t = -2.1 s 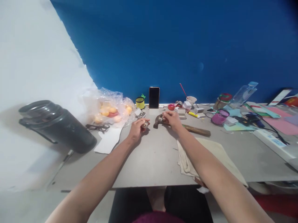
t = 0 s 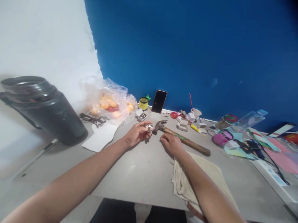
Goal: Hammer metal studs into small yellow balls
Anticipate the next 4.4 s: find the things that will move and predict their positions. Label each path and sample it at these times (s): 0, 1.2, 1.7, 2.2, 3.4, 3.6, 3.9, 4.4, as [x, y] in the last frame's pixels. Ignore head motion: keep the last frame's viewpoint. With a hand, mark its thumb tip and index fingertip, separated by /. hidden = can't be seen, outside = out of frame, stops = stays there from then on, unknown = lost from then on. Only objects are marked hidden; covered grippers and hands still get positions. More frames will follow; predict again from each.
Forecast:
metal-studded ball: [149, 128] [147, 127] [140, 122] [142, 126] [148, 128] [149, 130] [145, 128] [144, 128]
left hand: [149, 131]/[152, 124] [148, 127]/[149, 124] [143, 127]/[143, 118] [134, 122]/[137, 118] [145, 126]/[147, 124] [150, 131]/[150, 129] [146, 131]/[147, 123] [145, 131]/[147, 124]
right hand: [162, 139]/[161, 141] [162, 139]/[161, 142] [162, 139]/[161, 142] [162, 140]/[161, 141] [162, 140]/[161, 141] [162, 140]/[160, 141] [162, 140]/[160, 141] [166, 135]/[164, 135]

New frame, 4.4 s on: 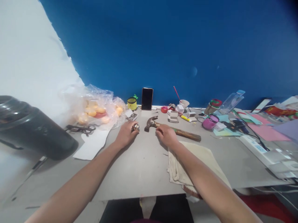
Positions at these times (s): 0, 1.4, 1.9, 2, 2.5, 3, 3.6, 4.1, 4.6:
metal-studded ball: [136, 128] [137, 129] [138, 129] [139, 130] [140, 129] [140, 130] [140, 129] [135, 127] [128, 125]
claw hammer with wooden handle: [174, 131] [170, 124] [171, 124] [169, 125] [172, 125] [170, 125] [174, 127] [176, 134] [175, 134]
left hand: [138, 131]/[138, 124] [144, 132]/[143, 128] [142, 134]/[141, 128] [142, 135]/[142, 129] [142, 134]/[143, 123] [143, 134]/[143, 123] [144, 133]/[141, 129] [138, 129]/[138, 124] [131, 128]/[132, 124]
right hand: [158, 131]/[156, 131] [157, 125]/[158, 120] [160, 123]/[160, 119] [159, 125]/[159, 120] [160, 124]/[160, 120] [160, 124]/[160, 120] [162, 124]/[163, 118] [162, 129]/[163, 128] [160, 121]/[161, 126]

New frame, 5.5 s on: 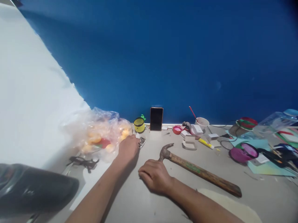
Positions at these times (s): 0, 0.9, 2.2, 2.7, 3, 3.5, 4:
left hand: [136, 144]/[137, 149] [143, 148]/[142, 151] [143, 161]/[142, 152] [145, 162]/[143, 152] [146, 162]/[145, 154] stops
right hand: [140, 173]/[138, 177] [145, 161]/[143, 163] [148, 154]/[150, 155] [146, 158]/[149, 159] stops

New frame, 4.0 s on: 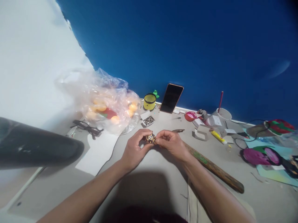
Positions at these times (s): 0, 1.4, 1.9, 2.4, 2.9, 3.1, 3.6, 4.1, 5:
metal-studded ball: [150, 139] [150, 139] [150, 134] [144, 133] [144, 137] [142, 140] [144, 133] stops
left hand: [152, 143]/[152, 135] [155, 145]/[152, 136] [152, 140]/[149, 129] [150, 139]/[144, 128] [147, 135]/[145, 129] [145, 138]/[144, 135] [141, 131]/[145, 127] [146, 141]/[147, 126] [146, 141]/[145, 130]
right hand: [154, 141]/[157, 142] [155, 136]/[159, 138] [165, 128]/[166, 134] [161, 134]/[160, 135] stops

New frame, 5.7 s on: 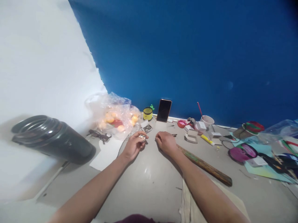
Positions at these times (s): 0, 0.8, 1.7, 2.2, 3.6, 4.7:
metal-studded ball: [142, 138] [142, 136] [146, 142] [149, 141] [138, 130] [154, 143]
left hand: [146, 139]/[145, 135] [145, 135]/[145, 130] [151, 146]/[152, 139] [142, 137]/[146, 133] [135, 137]/[139, 127] [157, 144]/[155, 143]
right hand: [158, 138]/[157, 139] [158, 138]/[157, 139] [157, 137]/[156, 138] [157, 136]/[157, 137] [165, 127]/[167, 129] [158, 136]/[157, 136]

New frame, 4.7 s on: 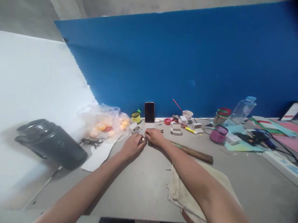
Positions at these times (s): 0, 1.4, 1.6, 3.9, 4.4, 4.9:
metal-studded ball: [143, 141] [141, 122] stops
clear plastic bag of yellow balls: [105, 124] hidden hidden [94, 122] hidden hidden
right hand: [146, 135]/[146, 135] [149, 135]/[147, 133] [149, 135]/[147, 133] [171, 185]/[171, 188] unknown

